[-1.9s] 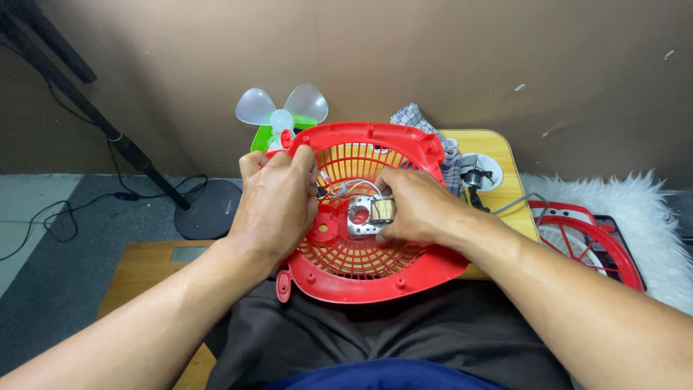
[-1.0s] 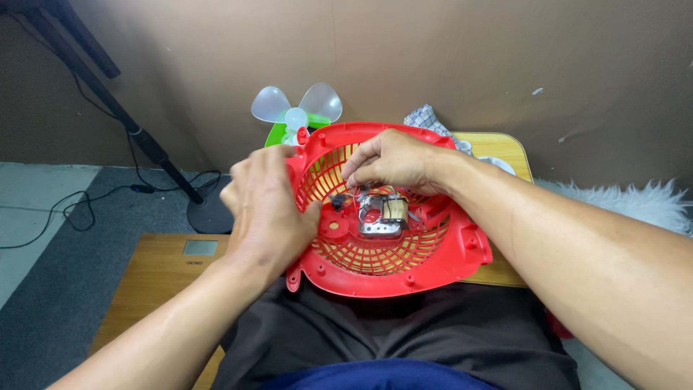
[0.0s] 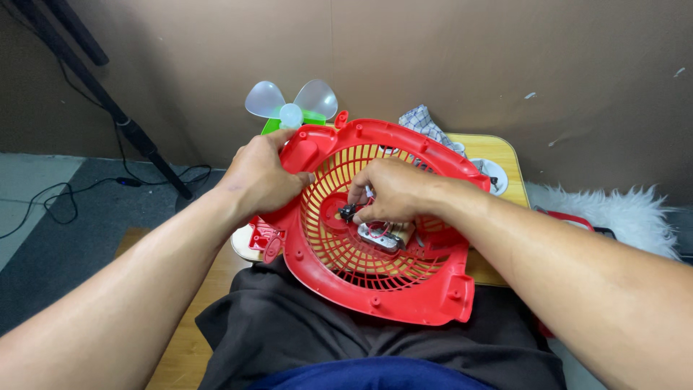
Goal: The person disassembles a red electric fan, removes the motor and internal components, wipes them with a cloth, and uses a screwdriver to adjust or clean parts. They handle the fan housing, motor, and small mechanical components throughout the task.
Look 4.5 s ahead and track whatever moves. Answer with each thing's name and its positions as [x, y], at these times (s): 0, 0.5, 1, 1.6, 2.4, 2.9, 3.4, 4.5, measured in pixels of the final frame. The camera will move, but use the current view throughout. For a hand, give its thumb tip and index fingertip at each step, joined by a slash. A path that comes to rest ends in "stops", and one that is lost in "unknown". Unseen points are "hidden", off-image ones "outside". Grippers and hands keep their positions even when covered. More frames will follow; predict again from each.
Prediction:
small black wired switch: [348, 212] [341, 220] [340, 219] [343, 202] [344, 226] [348, 211] stops
left hand: [309, 178]/[291, 131] [310, 197]/[288, 145] [307, 212]/[276, 141] [304, 208]/[283, 138] [312, 218]/[306, 139] [308, 217]/[279, 147] [313, 179]/[309, 124] [328, 161]/[326, 147]
right hand: [359, 224]/[356, 205] [351, 224]/[347, 213] [346, 212]/[351, 209] [353, 195]/[357, 194] [347, 221]/[353, 215] [406, 174]/[401, 163] [452, 184]/[463, 162] [418, 161]/[417, 157]

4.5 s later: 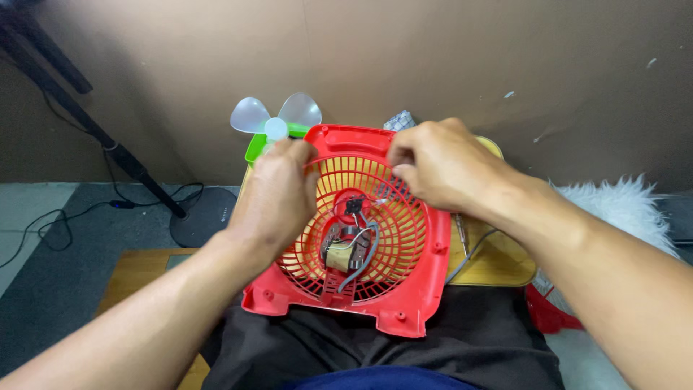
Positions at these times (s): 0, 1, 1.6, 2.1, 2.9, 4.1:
metal fan motor stator with yellow coil: [344, 249] [348, 245] [355, 244] [349, 224] [362, 217] [361, 243]
left hand: [313, 173]/[310, 160] [360, 268]/[323, 255] [363, 265]/[340, 259] [369, 239]/[324, 239] [366, 236]/[342, 229] [378, 252]/[338, 244]
right hand: [401, 168]/[400, 164] [370, 198]/[364, 202] [371, 196]/[362, 200] [372, 200]/[364, 199] [365, 203]/[363, 201] [374, 192]/[379, 196]

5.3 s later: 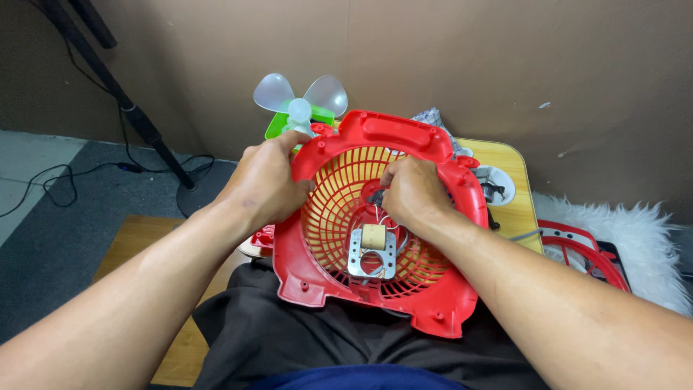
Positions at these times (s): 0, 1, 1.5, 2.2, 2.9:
red plastic fan housing with grille: [377, 222] [382, 216] [378, 213] [393, 192] [410, 193]
left hand: [306, 184]/[303, 140] [322, 165]/[313, 131] [335, 176]/[304, 132] [472, 238]/[474, 164] [454, 244]/[453, 173]
right hand: [392, 195]/[386, 186] [386, 196]/[380, 179] [366, 188]/[372, 167] [479, 199]/[484, 194] [481, 173]/[492, 164]

